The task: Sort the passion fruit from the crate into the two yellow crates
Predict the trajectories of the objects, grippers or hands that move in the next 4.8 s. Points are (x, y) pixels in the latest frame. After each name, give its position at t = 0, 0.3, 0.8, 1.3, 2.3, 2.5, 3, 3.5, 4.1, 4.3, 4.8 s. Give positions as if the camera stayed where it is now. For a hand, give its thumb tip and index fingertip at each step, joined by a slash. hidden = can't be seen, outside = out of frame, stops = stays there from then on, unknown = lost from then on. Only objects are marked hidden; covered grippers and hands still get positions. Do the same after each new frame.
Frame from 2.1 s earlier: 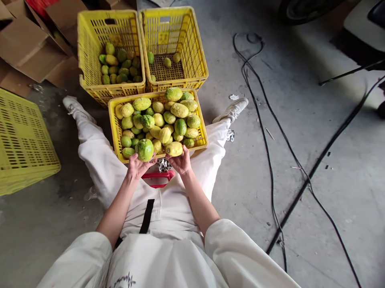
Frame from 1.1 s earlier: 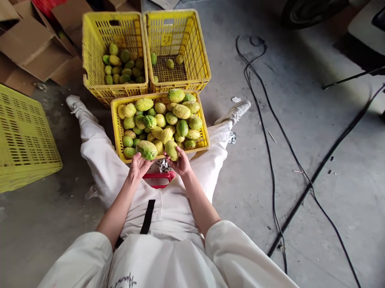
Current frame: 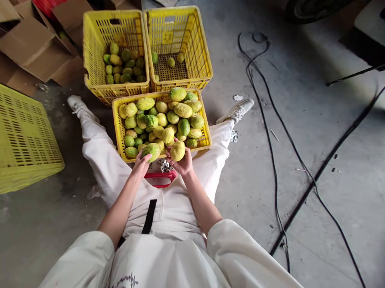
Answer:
green-yellow ridged fruit: (151, 152) (157, 154) (156, 154) (157, 151) (152, 138) (151, 129) (151, 137) (149, 141) (149, 141) (149, 139) (146, 140)
small yellow fruit: (177, 150) (183, 151) (181, 149) (180, 150) (174, 145) (184, 136) (185, 141) (180, 149) (178, 145) (179, 145) (181, 149)
left hand: (152, 154)/(149, 146) (160, 160)/(152, 149) (162, 161)/(156, 149) (160, 160)/(153, 149) (150, 137)/(148, 133) (142, 129)/(144, 129) (149, 137)/(146, 135) (150, 140)/(144, 139) (152, 141)/(145, 139) (153, 141)/(143, 139) (150, 140)/(141, 138)
right hand: (181, 143)/(174, 142) (190, 141)/(181, 144) (186, 142)/(179, 140) (186, 142)/(180, 144) (179, 136)/(173, 134) (190, 130)/(186, 127) (195, 132)/(187, 133) (183, 140)/(179, 139) (184, 138)/(178, 141) (187, 136)/(180, 140) (184, 138)/(178, 140)

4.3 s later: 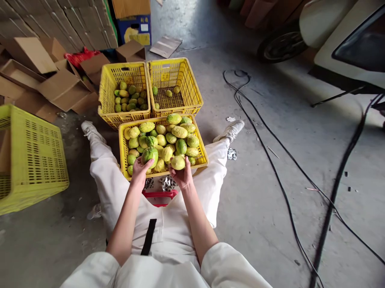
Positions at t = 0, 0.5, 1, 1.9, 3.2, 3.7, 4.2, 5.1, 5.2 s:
left hand: (154, 158)/(145, 157) (151, 157)/(143, 156) (146, 157)/(142, 158) (146, 158)/(144, 157) (153, 159)/(149, 162) (153, 160)/(147, 160) (158, 164)/(145, 159) (152, 160)/(146, 158) (153, 160)/(147, 158)

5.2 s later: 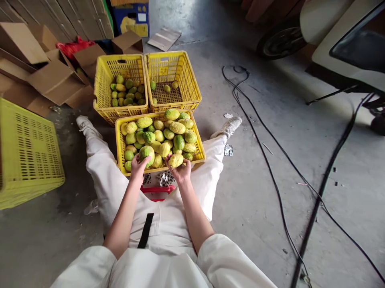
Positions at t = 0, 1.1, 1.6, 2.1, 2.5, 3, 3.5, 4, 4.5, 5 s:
green-yellow ridged fruit: (147, 155) hidden (144, 151) (130, 139) (115, 94) stops
small yellow fruit: (176, 161) (166, 112) (174, 90) stops
yellow ridged fruit: hidden hidden (144, 165) (144, 165) (144, 165) (146, 164) (150, 152) (146, 152) (150, 167) (143, 164)
large oblong yellow fruit: (164, 150) (164, 150) (164, 150) (164, 150) (164, 150) (164, 150) (164, 148) (165, 148) (175, 161) (177, 161)
right hand: (183, 156)/(179, 154) (176, 112)/(171, 111) (178, 156)/(173, 154) (176, 166)/(173, 167) (174, 166)/(173, 166) (168, 164)/(167, 166) (166, 153)/(172, 153) (163, 150)/(168, 148) (185, 155)/(171, 154) (179, 161)/(181, 158)

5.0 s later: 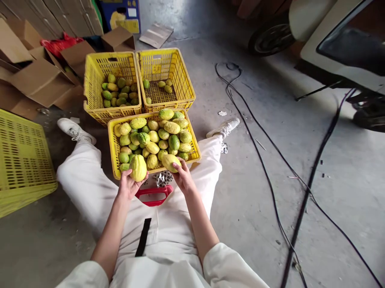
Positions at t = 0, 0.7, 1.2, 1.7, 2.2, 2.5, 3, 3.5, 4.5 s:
large oblong yellow fruit: (171, 163) (168, 167) (167, 168) (180, 156) (168, 156) (167, 156) (170, 157) (172, 159) (175, 160)
left hand: (132, 168)/(137, 161) (131, 166)/(135, 162) (133, 166)/(138, 160) (130, 163)/(134, 160) (135, 164)/(136, 160) (137, 166)/(136, 160) (134, 165)/(135, 161) (137, 165)/(142, 162) (140, 165)/(140, 164)
right hand: (173, 163)/(176, 159) (162, 175)/(172, 159) (169, 175)/(175, 157) (188, 156)/(177, 154) (170, 161)/(174, 154) (168, 160)/(175, 152) (170, 162)/(179, 152) (171, 163)/(174, 155) (174, 164)/(180, 156)

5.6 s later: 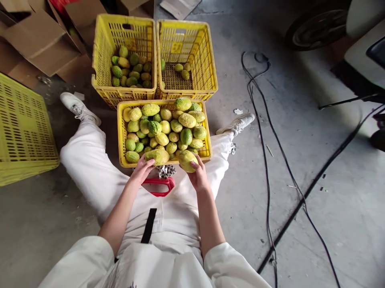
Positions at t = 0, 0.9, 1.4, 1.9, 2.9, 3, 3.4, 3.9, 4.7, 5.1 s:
large oblong yellow fruit: (188, 161) (188, 160) (189, 160) (187, 159) (185, 160) (182, 159) (175, 160) (175, 161) (185, 157) (181, 162)
left hand: (155, 160)/(152, 151) (147, 157)/(150, 152) (152, 157)/(151, 152) (149, 157)/(146, 150) (150, 162)/(150, 148) (151, 162)/(150, 148) (155, 162)/(152, 148) (159, 163)/(151, 151) (148, 155)/(149, 151) (153, 157)/(154, 154)
right hand: (190, 161)/(190, 155) (183, 166)/(196, 156) (187, 164)/(195, 155) (194, 160)/(190, 156) (192, 161)/(182, 154) (189, 164)/(182, 155) (179, 165)/(179, 157) (176, 164)/(181, 156) (186, 165)/(192, 153) (187, 164)/(187, 156)

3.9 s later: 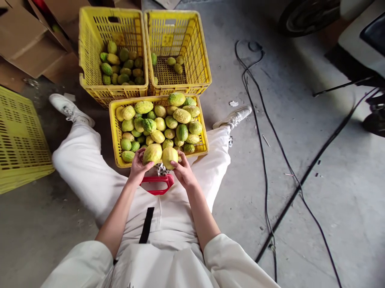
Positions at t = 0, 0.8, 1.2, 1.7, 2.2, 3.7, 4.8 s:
yellow ridged fruit: (153, 154) (147, 155) (151, 157) (149, 159) (148, 156) (147, 132) (150, 135)
large oblong yellow fruit: (170, 158) (179, 154) (176, 158) (169, 162) (173, 157) (185, 138) (194, 141)
left hand: (153, 161)/(145, 150) (142, 154)/(144, 150) (148, 156)/(149, 152) (150, 161)/(145, 154) (142, 154)/(144, 152) (133, 129)/(145, 122) (136, 133)/(140, 122)
right hand: (171, 161)/(175, 153) (180, 162)/(186, 149) (181, 160)/(182, 152) (172, 161)/(173, 155) (179, 156)/(175, 152) (196, 137)/(177, 133) (206, 134)/(192, 133)

